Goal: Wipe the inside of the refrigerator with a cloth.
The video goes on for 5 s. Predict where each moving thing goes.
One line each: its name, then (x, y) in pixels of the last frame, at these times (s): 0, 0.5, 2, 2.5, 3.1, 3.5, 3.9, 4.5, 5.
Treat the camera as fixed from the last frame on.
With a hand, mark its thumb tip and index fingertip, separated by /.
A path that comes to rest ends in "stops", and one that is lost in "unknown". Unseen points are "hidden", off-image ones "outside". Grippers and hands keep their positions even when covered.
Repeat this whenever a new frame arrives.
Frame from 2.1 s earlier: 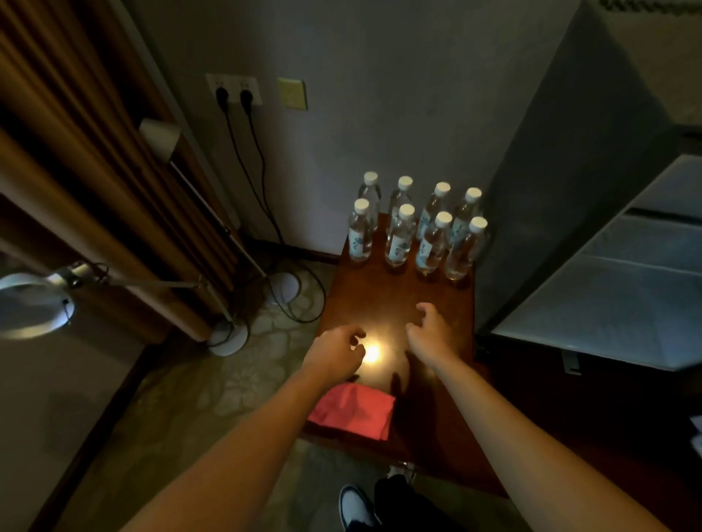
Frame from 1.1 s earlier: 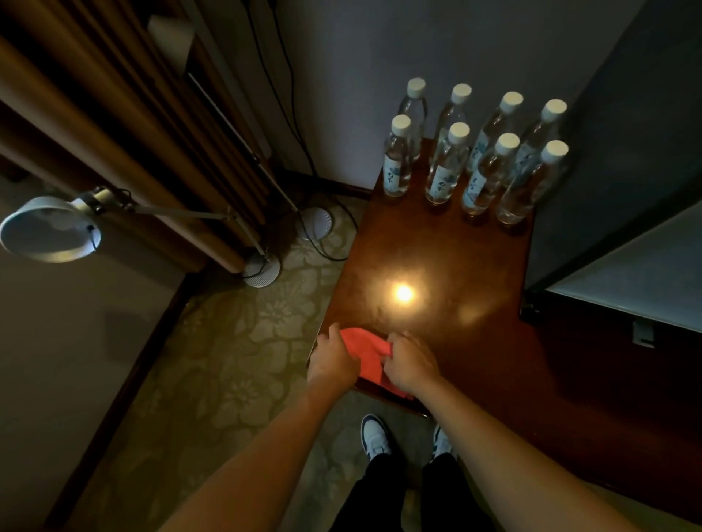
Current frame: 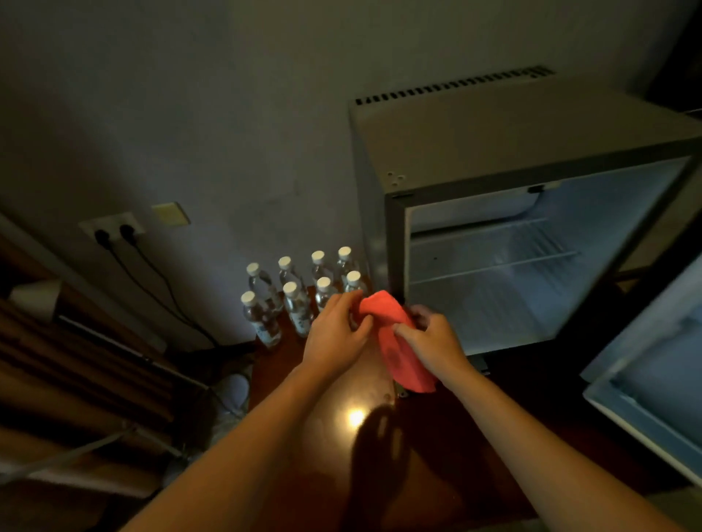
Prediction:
red cloth: (397, 340) (461, 272) (409, 223) (410, 225) (410, 217) (411, 224) (404, 218) (417, 224) (407, 215)
left hand: (372, 315)/(365, 292) (423, 263)/(399, 230) (393, 267)/(396, 267) (400, 264)/(404, 261) (400, 266)/(403, 272) (399, 264)/(403, 263) (398, 265)/(396, 275) (396, 265)/(402, 265) (398, 266)/(397, 278)
right hand: (392, 327)/(395, 320) (472, 252)/(476, 248) (425, 214)/(389, 221) (411, 242)/(412, 223) (416, 215)/(390, 226) (412, 243)/(411, 223) (412, 209)/(396, 206) (414, 243)/(418, 217) (416, 211)/(397, 207)

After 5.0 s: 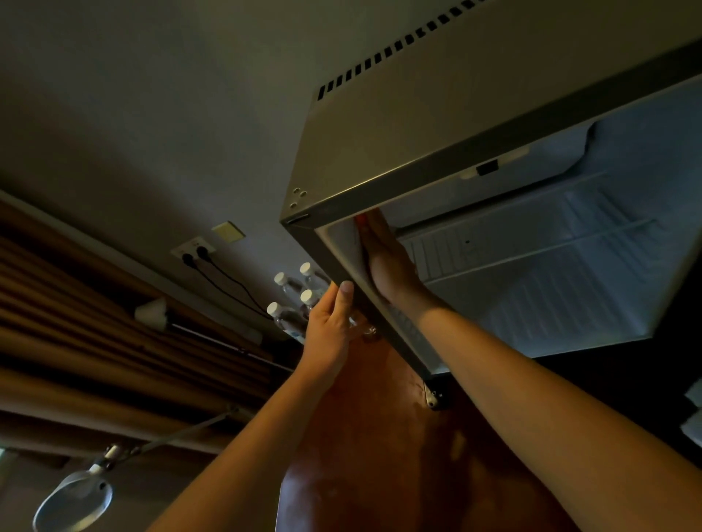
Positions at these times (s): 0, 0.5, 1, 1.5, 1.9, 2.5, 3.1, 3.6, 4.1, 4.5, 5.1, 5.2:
red cloth: (361, 222) (351, 239) (362, 224) (347, 240) (361, 225) (352, 238) (364, 227) (368, 234) (399, 265) (423, 237) (434, 236) (433, 235)
left hand: (349, 286)/(366, 294) (348, 285)/(367, 291) (349, 286)/(369, 295) (347, 286)/(367, 291) (349, 286)/(367, 293) (349, 283)/(369, 287) (349, 286)/(367, 290) (351, 287)/(368, 289) (368, 286)/(366, 276) (370, 279)/(364, 267) (380, 284)/(359, 264) (379, 285)/(358, 264)
right hand: (368, 216)/(360, 209) (358, 259)/(355, 223) (358, 210)/(355, 201) (354, 264)/(357, 221) (358, 211)/(354, 210) (361, 265)/(355, 232) (364, 215)/(356, 222) (372, 241)/(366, 232) (409, 258)/(401, 242) (408, 256)/(393, 242) (407, 265)/(392, 241) (406, 262)/(391, 239)

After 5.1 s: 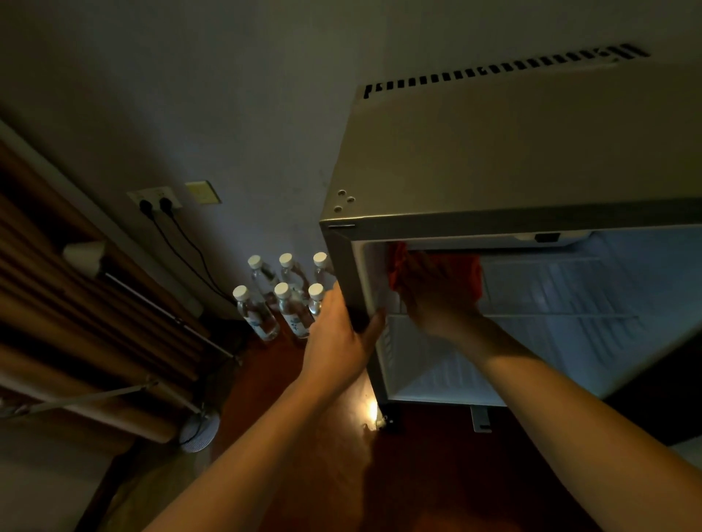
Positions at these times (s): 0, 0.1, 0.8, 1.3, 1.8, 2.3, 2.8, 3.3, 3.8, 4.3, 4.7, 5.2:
red cloth: (435, 270) (435, 268) (439, 302) (440, 281) (437, 279) (444, 301) (443, 274) (446, 297) (447, 288) (443, 279) (465, 303) (468, 274)
left hand: (384, 308)/(366, 281) (384, 308)/(365, 280) (387, 309)/(360, 270) (384, 312)/(357, 265) (384, 311)/(364, 272) (387, 309)/(361, 269) (383, 314)/(357, 271) (387, 309)/(362, 270) (385, 312)/(355, 266) (386, 312)/(358, 270) stops
right hand: (403, 291)/(393, 262) (402, 287)/(392, 260) (404, 324)/(397, 313) (406, 292)/(395, 270) (412, 296)/(400, 276) (418, 320)/(408, 297) (426, 291)/(410, 259) (433, 316)/(413, 299) (419, 301)/(411, 273) (430, 296)/(415, 275) (468, 321)/(444, 297) (436, 285)/(434, 262)

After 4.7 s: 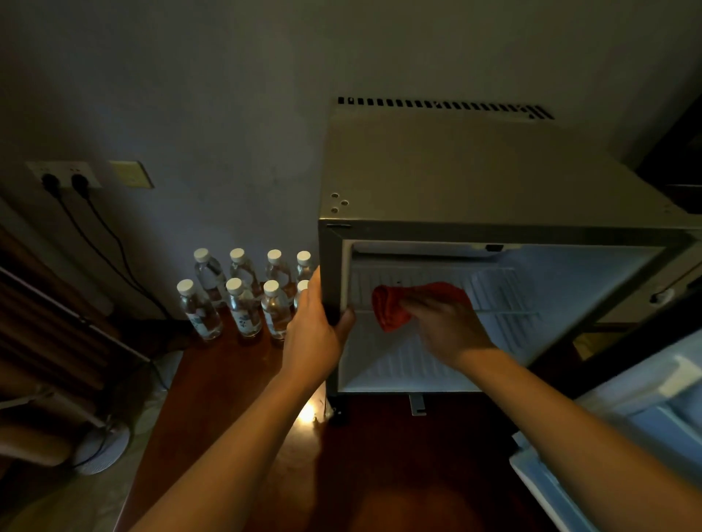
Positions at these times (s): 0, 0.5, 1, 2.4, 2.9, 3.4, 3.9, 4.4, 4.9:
red cloth: (417, 301) (418, 276) (427, 294) (443, 284) (443, 279) (453, 288) (447, 273) (457, 292) (447, 272)
left hand: (359, 305)/(334, 269) (358, 304)/(331, 271) (340, 334)/(324, 308) (385, 341)/(380, 291) (392, 331)/(381, 294) (411, 309)/(392, 293) (404, 319)/(389, 303) (397, 333)/(396, 302) (397, 336)/(397, 302)
right hand: (419, 316)/(400, 295) (391, 285)/(389, 264) (406, 306)/(399, 294) (430, 297)/(423, 279) (431, 293)/(423, 280) (443, 300)/(436, 285) (434, 284)/(430, 269) (444, 304)/(440, 288) (438, 288)/(435, 274)

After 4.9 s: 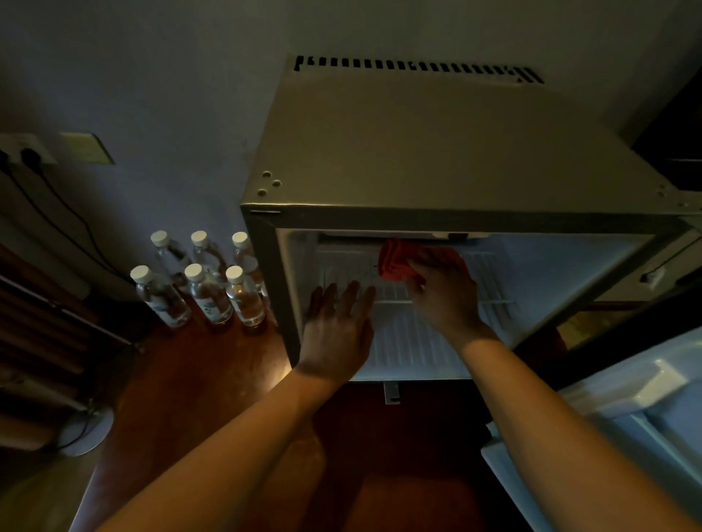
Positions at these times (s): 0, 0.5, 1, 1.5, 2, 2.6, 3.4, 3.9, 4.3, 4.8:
red cloth: (420, 259) (438, 279) (436, 277) (429, 268) (463, 290) (463, 274) (456, 265) (460, 288) (456, 268) (458, 270)
left hand: (365, 328)/(365, 291) (381, 311)/(381, 280) (379, 315)/(377, 288) (381, 315)/(379, 285) (382, 313)/(378, 285) (379, 319)/(380, 279) (384, 319)/(385, 271) (381, 322)/(384, 271) stops
right hand: (409, 276)/(408, 260) (452, 301)/(437, 274) (418, 294)/(425, 290) (429, 273)/(432, 264) (454, 299)/(469, 272) (457, 279)/(460, 286) (431, 258)/(449, 268) (433, 282)/(451, 305) (436, 264)/(448, 274) (435, 266)/(444, 280)

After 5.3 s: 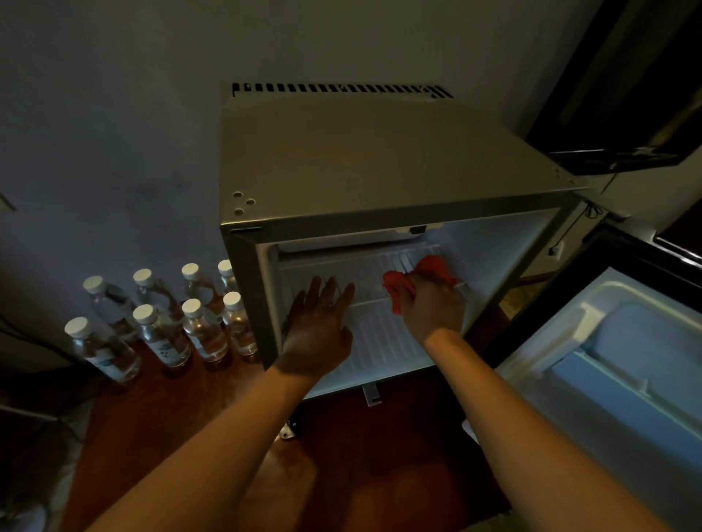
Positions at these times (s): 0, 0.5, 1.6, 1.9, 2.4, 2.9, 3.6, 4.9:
red cloth: (419, 279) (424, 279) (462, 242) (470, 239) (477, 215) (479, 247) (490, 230) (467, 217)
left hand: (350, 325)/(350, 277) (349, 323)/(349, 277) (415, 288)/(408, 262) (416, 292)/(411, 264) (412, 289)/(407, 263) stops
right hand: (401, 281)/(406, 288) (426, 273)/(423, 269) (461, 260)/(481, 249) (473, 284)/(478, 273) (509, 250)/(503, 234) (501, 297)/(474, 264) (503, 285)/(478, 245) (482, 249)/(478, 222)

